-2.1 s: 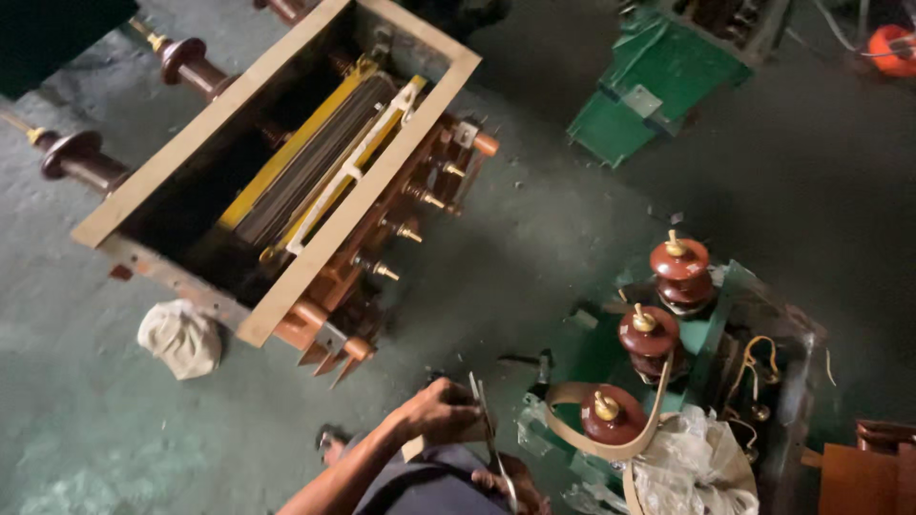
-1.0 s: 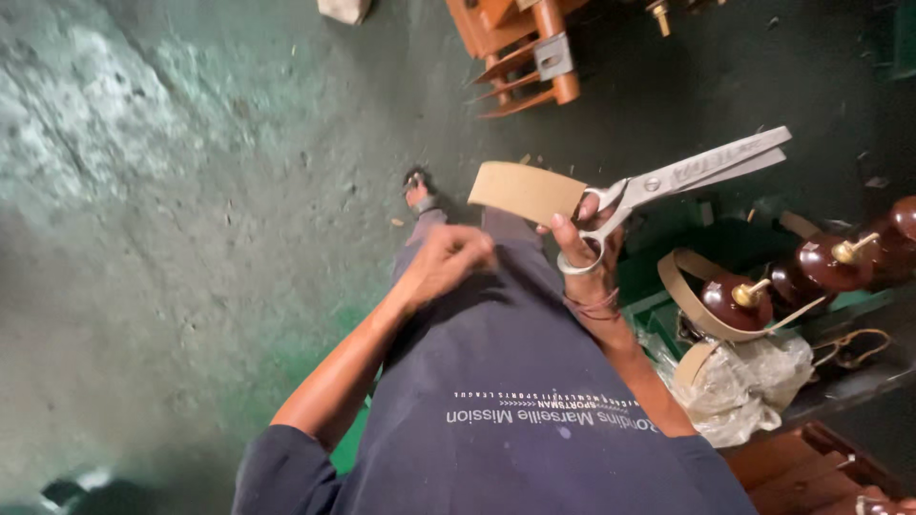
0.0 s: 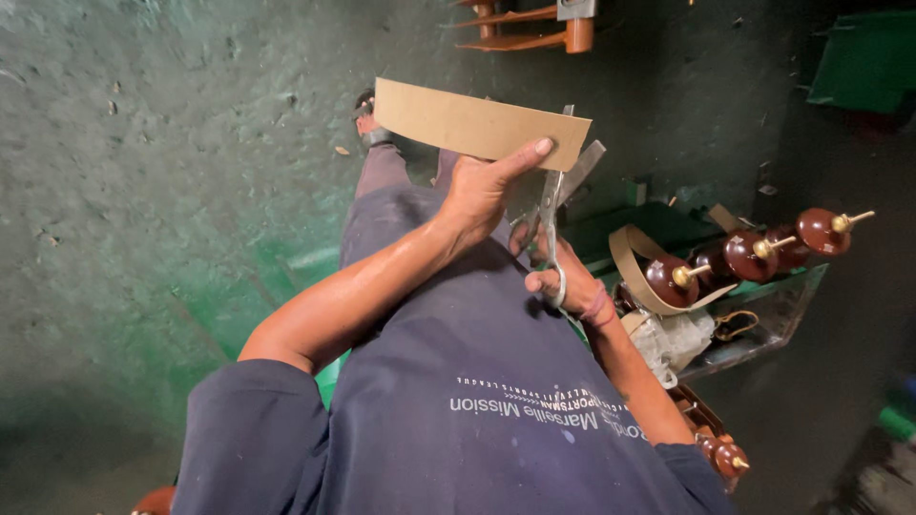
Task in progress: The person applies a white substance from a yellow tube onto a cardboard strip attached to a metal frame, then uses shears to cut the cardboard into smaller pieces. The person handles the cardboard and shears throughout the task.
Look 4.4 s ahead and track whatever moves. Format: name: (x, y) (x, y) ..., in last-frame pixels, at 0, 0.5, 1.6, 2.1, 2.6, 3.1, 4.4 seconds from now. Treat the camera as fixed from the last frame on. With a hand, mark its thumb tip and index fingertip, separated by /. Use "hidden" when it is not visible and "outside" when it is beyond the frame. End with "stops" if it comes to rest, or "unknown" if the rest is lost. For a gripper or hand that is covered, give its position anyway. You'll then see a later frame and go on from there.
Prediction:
large metal shears: (551, 205) (541, 205) (536, 194) (542, 188) (554, 205) (539, 199) (541, 228)
tan cardboard strip: (481, 124) (483, 131) (508, 129) (507, 122) (492, 101) (485, 110) (492, 107)
left hand: (541, 146)/(540, 130) (537, 154)/(535, 153) (523, 155)/(524, 147) (530, 153)/(531, 152) (518, 147)/(522, 149) (523, 152)/(525, 149) (518, 152)/(520, 157)
right hand: (528, 287)/(519, 246) (530, 265)/(515, 237) (501, 242)/(513, 246) (530, 249)/(515, 219) (561, 301)/(533, 222) (493, 268)/(511, 245) (554, 325)/(518, 240)

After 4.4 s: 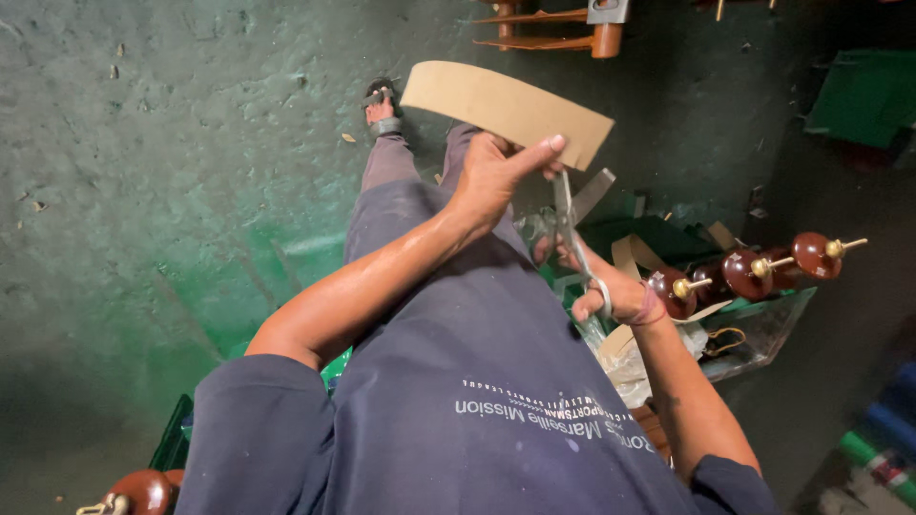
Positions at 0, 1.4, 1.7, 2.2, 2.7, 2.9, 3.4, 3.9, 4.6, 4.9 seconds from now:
large metal shears: (568, 225) (556, 222) (553, 218) (583, 214) (581, 163) (552, 192) (518, 171) (548, 165) (568, 157) (666, 162)
tan cardboard strip: (505, 106) (528, 104) (520, 106) (497, 119) (416, 53) (416, 53) (416, 53) (457, 83) (547, 148) (581, 172)
left hand: (555, 146)/(555, 152) (549, 190)/(543, 192) (545, 191)/(535, 196) (550, 179)/(539, 193) (493, 207)/(487, 198) (358, 148)/(349, 149) (371, 73)/(363, 71) (410, 18)/(408, 9) (530, 189)/(540, 184) (594, 128)/(615, 100)
right hand: (579, 322)/(540, 236) (523, 283)/(544, 253) (529, 280)/(538, 252) (559, 271)/(556, 239) (550, 184)/(560, 188) (535, 223)/(548, 226) (508, 196)/(522, 196) (528, 181)/(540, 175) (557, 164)/(530, 171) (620, 149)/(617, 167)

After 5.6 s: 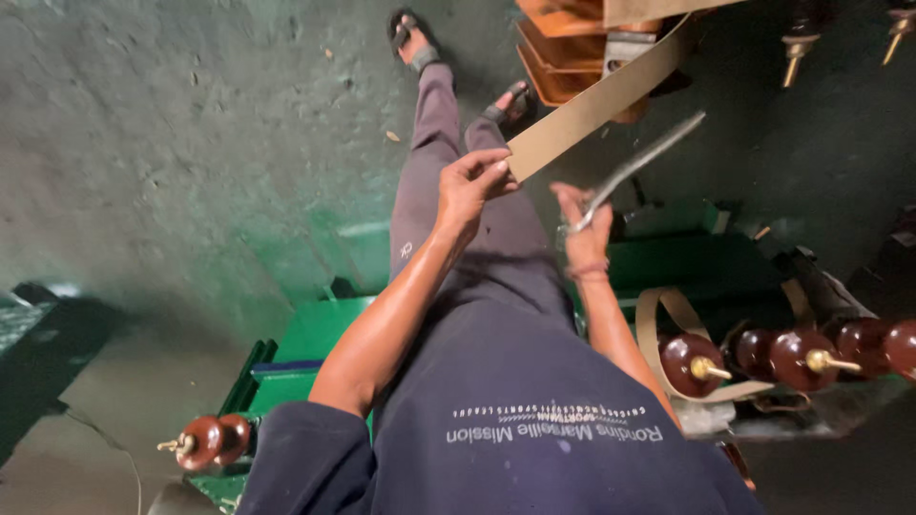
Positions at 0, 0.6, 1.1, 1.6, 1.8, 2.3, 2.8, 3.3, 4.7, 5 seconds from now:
large metal shears: (618, 177) (603, 141) (595, 136) (600, 136) (598, 138) (587, 137) (610, 234) (555, 206) (539, 187) (559, 224)
tan cardboard strip: (598, 103) (622, 103) (598, 112) (601, 110) (601, 111) (596, 111) (606, 104) (607, 109) (612, 102) (605, 114)
left hand: (500, 163)/(506, 153) (455, 146)/(451, 133) (461, 161)/(472, 149) (465, 149)/(479, 132) (466, 146)/(482, 125) (506, 170)/(517, 161) (515, 168)/(520, 161) (517, 165)/(520, 164) stops
right hand: (555, 188)/(562, 189) (539, 155)/(561, 158) (549, 159)/(566, 161) (553, 160)/(570, 163) (554, 163)/(570, 163) (541, 163)/(548, 155) (553, 287)/(575, 253) (546, 269)/(558, 233) (522, 242)/(557, 227) (546, 282)/(551, 238)

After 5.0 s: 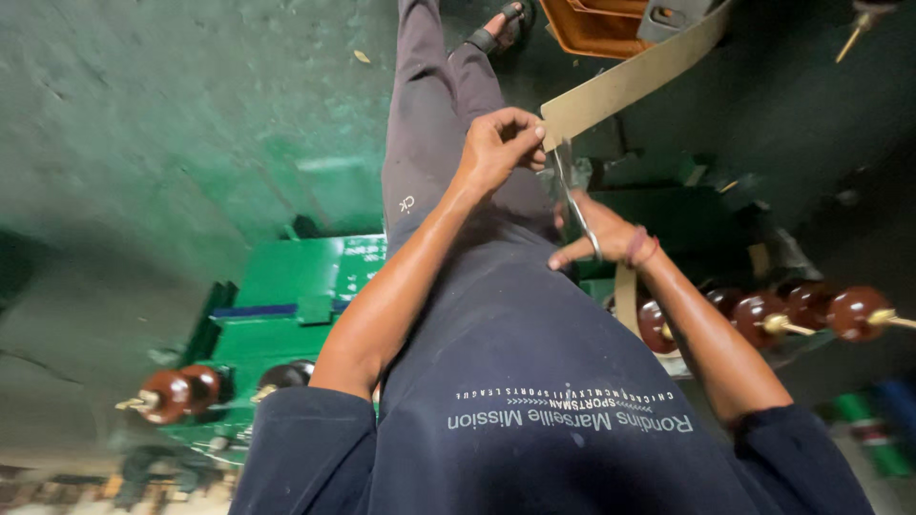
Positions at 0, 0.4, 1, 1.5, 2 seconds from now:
large metal shears: (570, 197) (536, 219) (538, 208) (538, 202) (538, 197)
tan cardboard strip: (637, 76) (620, 113) (617, 121) (607, 120) (597, 126)
left hand: (540, 128)/(543, 127) (555, 168)/(553, 166) (574, 160)/(563, 152) (563, 159)/(552, 153) (564, 163)/(555, 162)
right hand: (551, 261)/(558, 210) (506, 274)/(511, 244) (507, 245)/(501, 229) (514, 224)/(509, 233) (506, 224)/(506, 238)

